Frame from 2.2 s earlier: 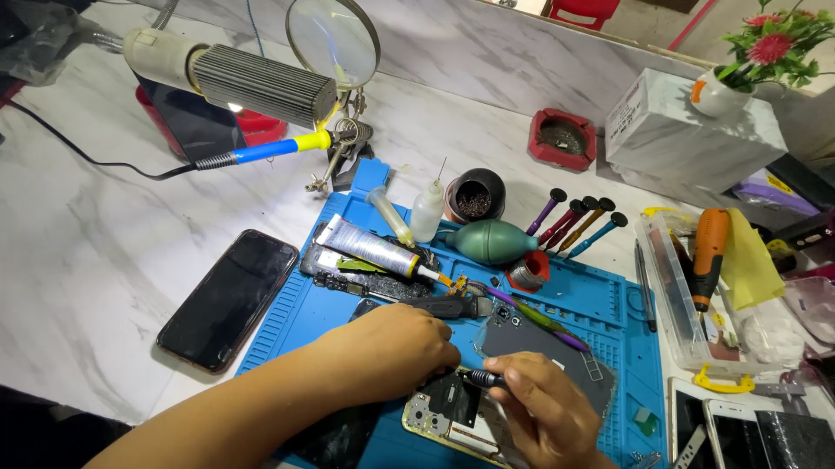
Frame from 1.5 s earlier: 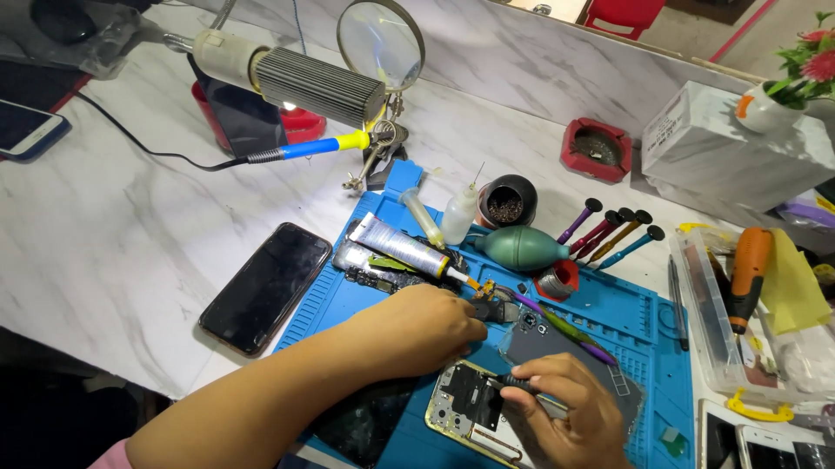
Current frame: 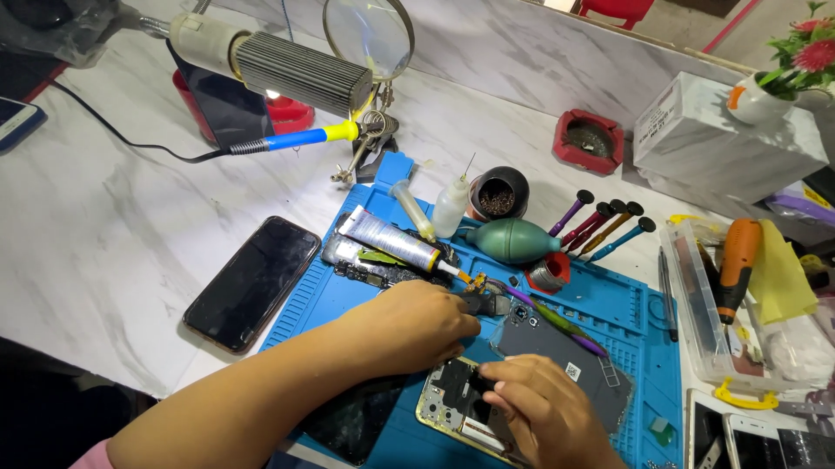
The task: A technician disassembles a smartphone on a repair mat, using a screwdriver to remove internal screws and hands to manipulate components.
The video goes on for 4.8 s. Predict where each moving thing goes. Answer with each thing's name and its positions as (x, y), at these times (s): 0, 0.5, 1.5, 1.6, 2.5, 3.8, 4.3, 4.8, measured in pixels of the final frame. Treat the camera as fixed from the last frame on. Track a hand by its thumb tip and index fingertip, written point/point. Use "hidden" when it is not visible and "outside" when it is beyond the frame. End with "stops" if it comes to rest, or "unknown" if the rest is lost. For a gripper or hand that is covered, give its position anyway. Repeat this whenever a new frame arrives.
dark gray precision screwdriver: (485, 382) (493, 369) (493, 399) (494, 400) (475, 406) (484, 404) (492, 406) (585, 349)
left hand: (456, 346)/(447, 339) (471, 358)/(452, 356) (458, 348)/(449, 342) (457, 348)/(449, 342) (456, 350)/(452, 340) (459, 347)/(456, 341) stops
right hand: (490, 397)/(499, 382) (499, 394)/(500, 372) (488, 414)/(503, 379) (488, 414)/(500, 380) (495, 421)/(482, 395) (485, 429)/(499, 424) (482, 421)/(503, 400) (562, 362)/(590, 328)

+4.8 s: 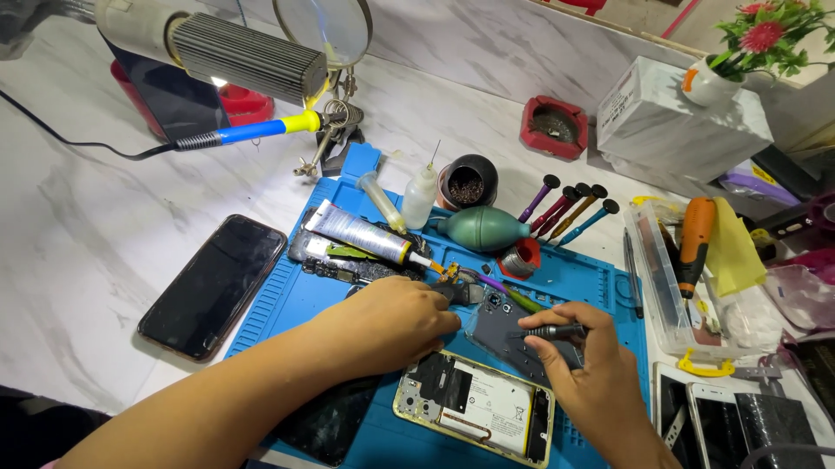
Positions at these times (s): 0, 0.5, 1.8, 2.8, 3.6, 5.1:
dark gray precision screwdriver: (553, 332) (552, 337) (536, 369) (543, 370) (536, 369) (475, 389)
left hand: (434, 343)/(431, 335) (432, 342)/(430, 335) (480, 360)/(462, 363) (479, 355)/(477, 353) (481, 362)/(470, 361) (426, 352)/(430, 342)
right hand: (532, 346)/(558, 311) (531, 352)/(546, 313) (509, 381)/(543, 340) (519, 378)/(561, 339) (513, 380)/(554, 338) (464, 403)/(490, 354)

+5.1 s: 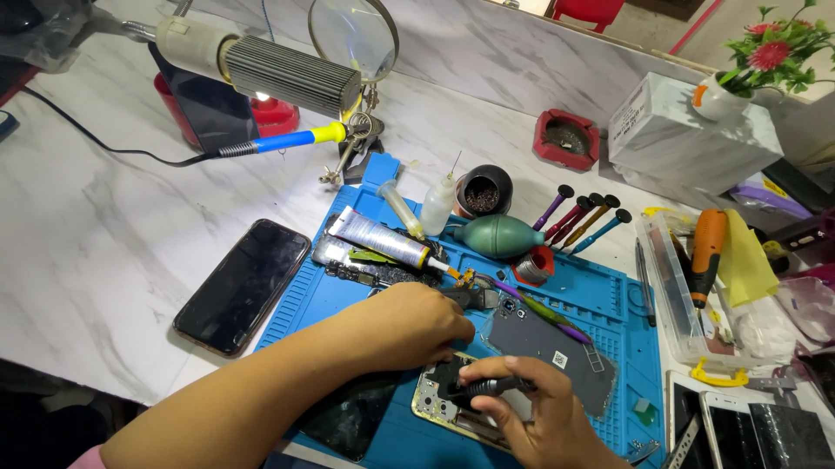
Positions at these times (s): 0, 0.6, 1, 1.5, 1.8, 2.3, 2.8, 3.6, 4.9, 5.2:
dark gray precision screwdriver: (493, 386) (462, 362) (459, 362) (449, 373) (444, 374) (443, 372) (446, 369) (450, 376) (498, 351) (562, 319)
left hand: (443, 352)/(447, 343) (415, 324)/(427, 328) (421, 323)/(429, 329) (429, 323)/(431, 324) (429, 324)/(430, 330) (432, 330)/(432, 327) (426, 325)/(431, 321) (436, 332)/(431, 318) (432, 326)/(435, 319) (436, 327)/(439, 319)
right hand: (482, 400)/(508, 352) (451, 375)/(476, 331) (448, 378)/(468, 332) (441, 385)/(455, 362) (431, 394)/(453, 367) (444, 381)/(443, 360) (436, 382)/(441, 353) (431, 390)/(454, 366) (479, 373)/(493, 332) (545, 332)/(555, 290)

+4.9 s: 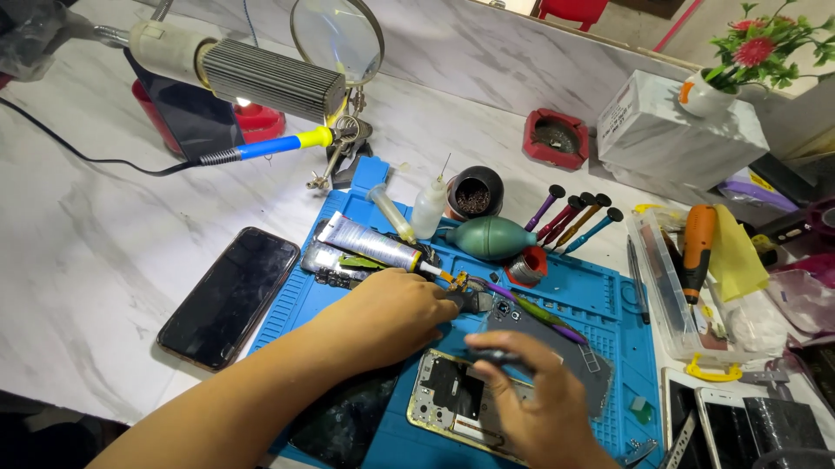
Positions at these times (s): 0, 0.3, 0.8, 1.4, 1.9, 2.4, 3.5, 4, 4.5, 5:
dark gray precision screwdriver: (496, 356) (559, 320) (559, 329) (563, 333) (563, 338) (558, 352) hidden hidden hidden (620, 422)
left hand: (428, 331)/(430, 324) (432, 332)/(435, 323) (435, 334)/(436, 321) (478, 361)/(498, 338) (487, 351)/(489, 353) (486, 345)/(489, 343) (509, 383)/(489, 376) outside (580, 391)/(600, 383) (512, 402)/(507, 400)
right hand: (477, 378)/(490, 336) (542, 334)/(552, 291) (546, 348)/(545, 302) (544, 347)/(574, 302) (542, 352)/(576, 307) (536, 367)/(580, 324) unknown

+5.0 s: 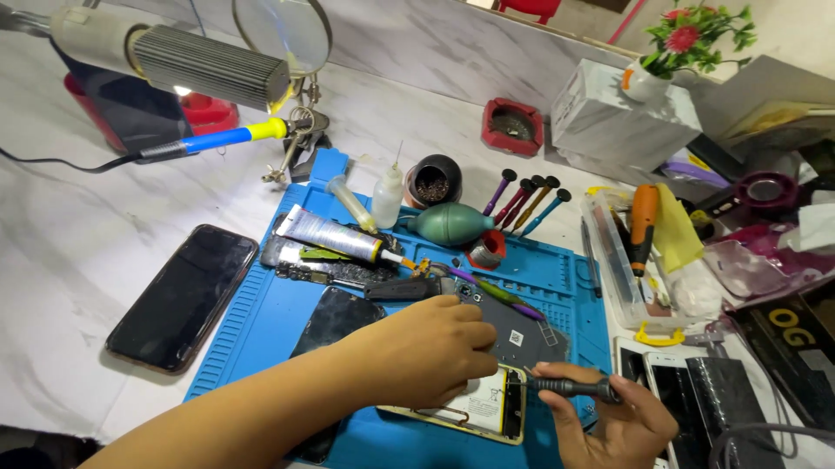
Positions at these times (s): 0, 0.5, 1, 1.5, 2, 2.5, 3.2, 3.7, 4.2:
dark gray precision screwdriver: (569, 387) (571, 377) (571, 376) (576, 373) (577, 371) (574, 369) (580, 370) (575, 371) (552, 373)
left hand: (473, 379)/(468, 378) (451, 389)/(448, 399) (444, 385)/(446, 398) stops
right hand: (548, 389)/(615, 374) (547, 381)/(601, 367) (546, 381)/(599, 364) (551, 379)/(603, 364) (553, 378)/(603, 361) (553, 376)/(603, 357) (556, 377)/(605, 360) (555, 378)/(603, 363) (543, 385)/(581, 362)

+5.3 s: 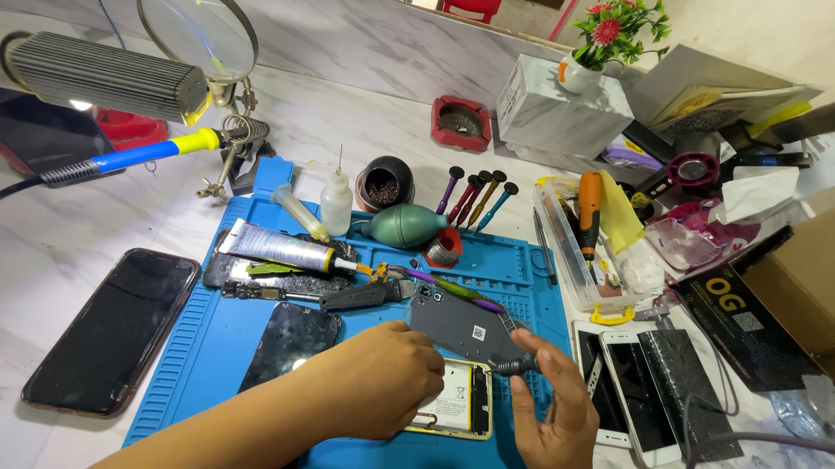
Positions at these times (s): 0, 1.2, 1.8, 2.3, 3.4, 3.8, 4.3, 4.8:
dark gray precision screwdriver: (517, 366) (524, 367) (541, 372) (527, 351) (528, 409) (538, 412) (544, 413) (522, 405)
left hand: (411, 395)/(410, 403) (412, 396)/(412, 402) (413, 394)/(411, 403) (413, 394)/(408, 404) (446, 361)/(437, 372) (463, 375)/(456, 372) (453, 386)/(465, 366) (434, 407)/(425, 411)
right hand: (513, 380)/(540, 353) (517, 376)/(548, 349) (517, 374)/(578, 360) (509, 365)/(546, 338) (556, 418)/(536, 398) (555, 407)/(522, 381) (571, 417)/(530, 379) (510, 417)/(553, 383)

